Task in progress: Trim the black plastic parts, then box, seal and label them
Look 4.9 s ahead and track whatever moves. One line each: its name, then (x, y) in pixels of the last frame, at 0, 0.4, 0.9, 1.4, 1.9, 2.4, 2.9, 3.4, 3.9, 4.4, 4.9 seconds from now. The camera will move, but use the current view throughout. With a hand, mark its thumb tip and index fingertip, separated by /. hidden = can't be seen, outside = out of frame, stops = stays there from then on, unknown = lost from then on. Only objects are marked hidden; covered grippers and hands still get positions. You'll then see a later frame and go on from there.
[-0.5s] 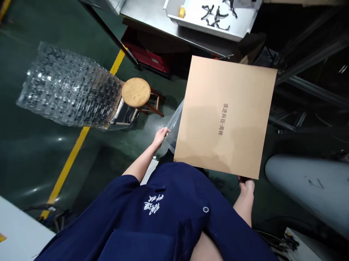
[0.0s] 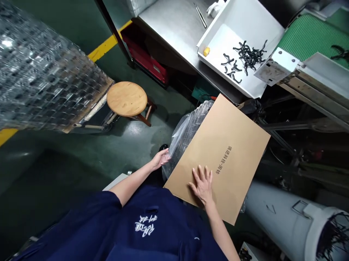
clear plastic bag: (180, 138) (174, 136) (174, 132) (178, 128) (183, 123) (190, 124) (210, 102) (215, 105) (215, 105) (214, 103) (241, 126)
left hand: (171, 151)/(169, 155) (166, 133)/(168, 135) (178, 106)/(180, 110) (194, 95)/(197, 96) (207, 98)/(210, 94) (209, 110)/(215, 96) (218, 114)/(212, 101) (220, 116)/(211, 101) (217, 113)/(212, 99) (214, 113)/(208, 101) (210, 112)/(207, 101)
right hand: (192, 184)/(193, 171) (194, 178)/(193, 167) (211, 99)/(213, 93) (205, 92)/(204, 92) (211, 95)/(209, 92) (257, 120)/(267, 116) (244, 138)/(257, 137) (254, 141)/(254, 137) unknown

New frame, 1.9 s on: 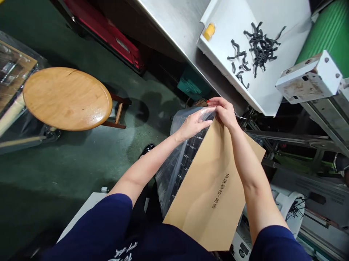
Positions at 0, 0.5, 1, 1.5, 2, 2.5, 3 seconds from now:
clear plastic bag: (176, 149) (185, 149) (213, 118) (219, 123) (219, 121) (217, 119) (235, 131)
left hand: (214, 120)/(216, 109) (210, 128)/(220, 110) (220, 132)/(214, 113) (224, 134)/(213, 115) (219, 131)/(214, 112) (216, 131)/(210, 114) (211, 129)/(208, 115)
right hand: (214, 106)/(209, 99) (264, 139)/(274, 133) (242, 152)/(253, 147) (251, 153)/(249, 145) unknown

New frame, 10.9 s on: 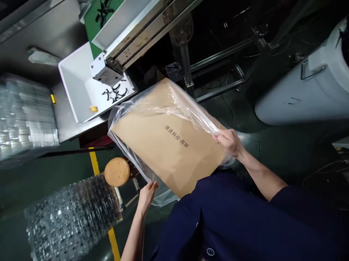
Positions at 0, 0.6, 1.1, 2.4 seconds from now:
clear plastic bag: (172, 109) (152, 112) (149, 130) (128, 178)
left hand: (156, 182)/(157, 188) (158, 162)/(163, 165) unknown
right hand: (214, 136)/(218, 142) (190, 131)/(192, 133) (182, 144)/(188, 144) (149, 191)/(155, 188)

